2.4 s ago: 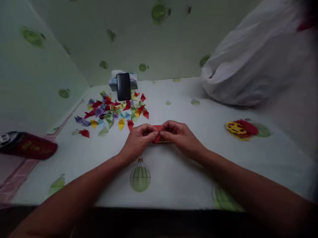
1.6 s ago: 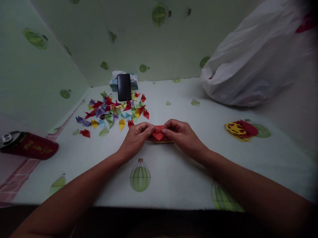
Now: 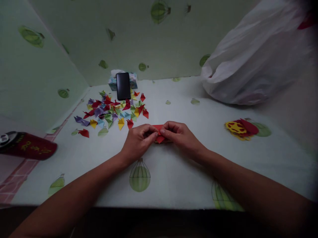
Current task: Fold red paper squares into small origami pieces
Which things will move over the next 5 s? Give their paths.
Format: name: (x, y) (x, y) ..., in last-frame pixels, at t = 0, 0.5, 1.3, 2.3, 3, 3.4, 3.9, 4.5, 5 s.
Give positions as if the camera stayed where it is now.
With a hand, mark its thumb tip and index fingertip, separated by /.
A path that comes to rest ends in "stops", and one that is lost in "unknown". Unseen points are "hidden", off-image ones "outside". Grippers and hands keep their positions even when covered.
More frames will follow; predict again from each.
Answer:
left hand: (158, 133)/(158, 136) (160, 132)/(160, 137) (160, 131)/(158, 135) (159, 128)/(157, 134) (156, 128)/(154, 131) (157, 129)/(157, 132) (159, 130)/(156, 135) (158, 133)/(161, 131) (159, 131)/(159, 132)
right hand: (158, 130)/(162, 135) (158, 131)/(162, 137) (159, 132)/(161, 133) (162, 133)/(156, 135) (161, 127)/(163, 128) (159, 130)/(161, 131) (158, 132)/(160, 134) (160, 129)/(163, 131) (159, 129)/(162, 132)

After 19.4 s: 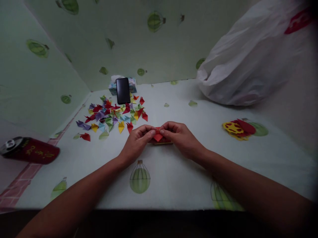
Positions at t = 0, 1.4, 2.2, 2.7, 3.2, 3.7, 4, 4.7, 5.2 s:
left hand: (157, 131)/(158, 132) (158, 135)/(158, 133) (156, 133)/(156, 133) (156, 132)/(152, 133) (158, 134)/(151, 128) (155, 132)/(149, 125) (157, 132)/(151, 124) (156, 131)/(155, 129) (157, 131)/(154, 130)

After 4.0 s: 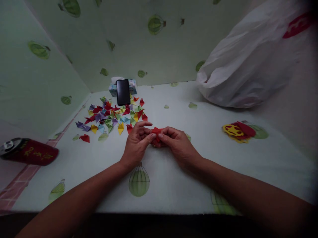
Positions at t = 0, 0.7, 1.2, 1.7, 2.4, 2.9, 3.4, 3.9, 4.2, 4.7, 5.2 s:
left hand: (157, 134)/(151, 126) (156, 133)/(155, 131) (156, 133)/(154, 132) (155, 134)/(153, 134) (155, 133)/(150, 129) (153, 131)/(150, 128) (153, 132)/(152, 131) (154, 134)/(152, 134) (154, 134)/(152, 135) (154, 134)/(151, 135) (154, 133)/(150, 133)
right hand: (157, 133)/(162, 139) (157, 133)/(162, 139) (157, 134)/(163, 139) (156, 135)/(162, 141) (154, 138)/(161, 140) (156, 139)/(162, 139) (156, 138)/(161, 139) (155, 140)/(161, 140) (156, 137)/(161, 141) (155, 136)/(160, 142) (155, 140)/(161, 140)

